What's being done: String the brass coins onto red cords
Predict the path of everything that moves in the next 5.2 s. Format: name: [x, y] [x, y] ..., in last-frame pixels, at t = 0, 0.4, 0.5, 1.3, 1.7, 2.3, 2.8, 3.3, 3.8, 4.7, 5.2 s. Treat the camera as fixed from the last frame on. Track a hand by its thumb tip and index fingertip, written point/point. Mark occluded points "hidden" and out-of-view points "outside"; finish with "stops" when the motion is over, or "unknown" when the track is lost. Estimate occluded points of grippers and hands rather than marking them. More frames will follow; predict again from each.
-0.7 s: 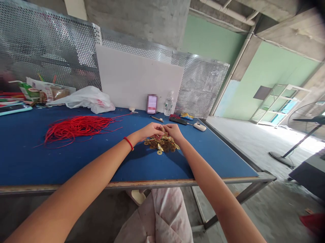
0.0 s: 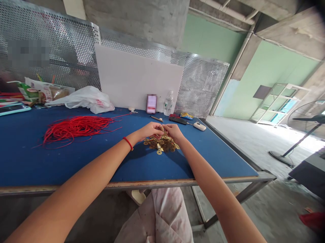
left hand: [167, 133]/[164, 133] [166, 133]/[163, 133] [166, 133]/[163, 133] [166, 132]/[163, 132] [166, 131]/[163, 131] [162, 128]/[159, 128] stops

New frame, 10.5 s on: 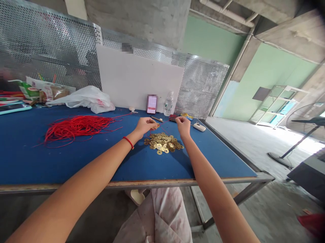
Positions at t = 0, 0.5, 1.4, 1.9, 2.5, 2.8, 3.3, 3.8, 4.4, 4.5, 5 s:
red cord strung with brass coins: [156, 126] [156, 126] [157, 128] [160, 129] [161, 128] [162, 127] [163, 126] [161, 129] [160, 133] stops
left hand: [159, 126]/[157, 124] [159, 125]/[156, 125] [161, 127]/[159, 127] [161, 119]/[163, 129] [165, 122]/[164, 129] [164, 124]/[163, 129] [165, 127]/[163, 128] [165, 124]/[164, 130] [163, 131]/[162, 132] stops
right hand: [176, 119]/[175, 120] [186, 122]/[188, 125] [161, 125]/[162, 130] [162, 122]/[163, 128] [164, 119]/[165, 125] [166, 118]/[167, 124] [169, 117]/[169, 123] [163, 121]/[164, 126] [166, 130]/[165, 132] [167, 132]/[164, 133] [173, 133]/[169, 131]

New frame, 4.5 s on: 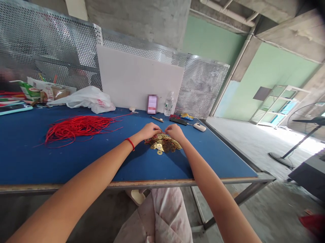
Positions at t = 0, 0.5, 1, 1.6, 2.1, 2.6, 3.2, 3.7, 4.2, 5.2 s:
brass coin: hidden hidden [166, 137] [165, 130] [163, 129] [162, 129] [163, 128] [163, 126] [163, 127] [160, 128]
right hand: [167, 132]/[165, 133] [173, 133]/[169, 131] [166, 139]/[167, 138] [164, 127]/[166, 131] [162, 127]/[165, 129] [162, 128]/[163, 129] [161, 128]/[166, 130] [161, 127]/[165, 130] [161, 128]/[165, 131] [164, 124]/[166, 128]

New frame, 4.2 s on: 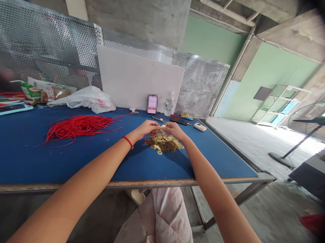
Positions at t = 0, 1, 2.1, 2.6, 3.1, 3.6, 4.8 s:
red cord strung with brass coins: [156, 130] [157, 129] [156, 124] [158, 123] [162, 127] [163, 129] [164, 129]
left hand: [165, 128]/[161, 129] [164, 128]/[160, 129] [160, 122]/[157, 122] [161, 122]/[158, 123] [165, 126]/[162, 127] [167, 129]/[164, 131] [167, 130]/[163, 131]
right hand: [161, 128]/[165, 130] [164, 124]/[166, 128] [171, 121]/[170, 126] [169, 123]/[167, 124] [166, 122]/[167, 122] stops

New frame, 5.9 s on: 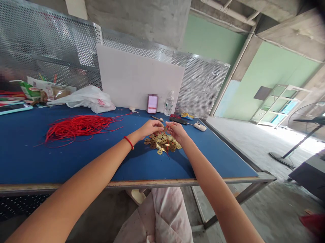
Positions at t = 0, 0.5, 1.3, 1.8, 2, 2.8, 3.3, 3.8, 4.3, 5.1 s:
red cord strung with brass coins: [164, 129] [164, 129] [164, 129] [164, 129] [164, 129] [152, 119] [154, 120] [155, 118] [155, 118] [159, 136]
left hand: [167, 129]/[163, 130] [167, 130]/[164, 131] [167, 129]/[164, 131] [167, 130]/[164, 130] [166, 128]/[164, 129] [155, 117]/[153, 116] [157, 117]/[155, 118] [157, 118]/[156, 117] [156, 117]/[156, 116] [158, 137]/[157, 137]
right hand: [164, 122]/[168, 125] [162, 123]/[167, 126] [162, 123]/[168, 126] [162, 125]/[167, 127] [162, 126]/[167, 126] [166, 125]/[165, 118] [182, 115]/[175, 113] [176, 116]/[176, 116] [173, 121]/[174, 121] [165, 122]/[166, 123]

